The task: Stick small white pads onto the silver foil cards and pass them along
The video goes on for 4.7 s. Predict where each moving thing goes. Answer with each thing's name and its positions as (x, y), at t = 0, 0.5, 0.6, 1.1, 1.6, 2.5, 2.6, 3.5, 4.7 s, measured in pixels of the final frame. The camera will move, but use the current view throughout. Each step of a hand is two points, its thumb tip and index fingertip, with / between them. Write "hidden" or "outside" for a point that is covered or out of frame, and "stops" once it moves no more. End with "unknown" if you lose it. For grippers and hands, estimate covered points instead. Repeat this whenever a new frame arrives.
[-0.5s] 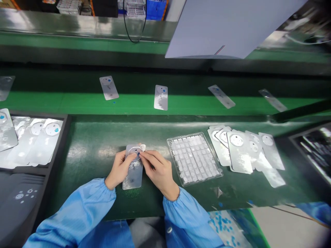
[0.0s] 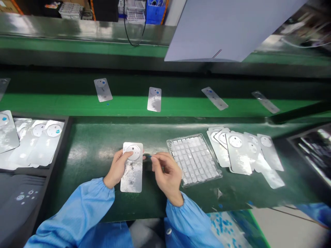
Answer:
silver foil card: (132, 167) (135, 165) (135, 165) (132, 166) (133, 167) (137, 177) (137, 177) (137, 173) (138, 172)
small white pad: hidden hidden hidden hidden (171, 154) (148, 163) (148, 163) (148, 158) (144, 152)
left hand: (136, 152)/(139, 151) (141, 151)/(140, 148) (141, 150)/(140, 147) (137, 150)/(139, 148) (136, 153)/(133, 140) (147, 163)/(149, 167) (147, 164)/(148, 168) (148, 165)/(151, 161) (143, 162)/(128, 139)
right hand: (155, 159)/(152, 159) (263, 241)/(266, 242) (256, 221)/(252, 220) (172, 148)/(167, 148) (172, 156)/(168, 157) (151, 165)/(148, 164) (151, 164)/(148, 164) (149, 163)/(148, 166) (144, 158)/(145, 161)

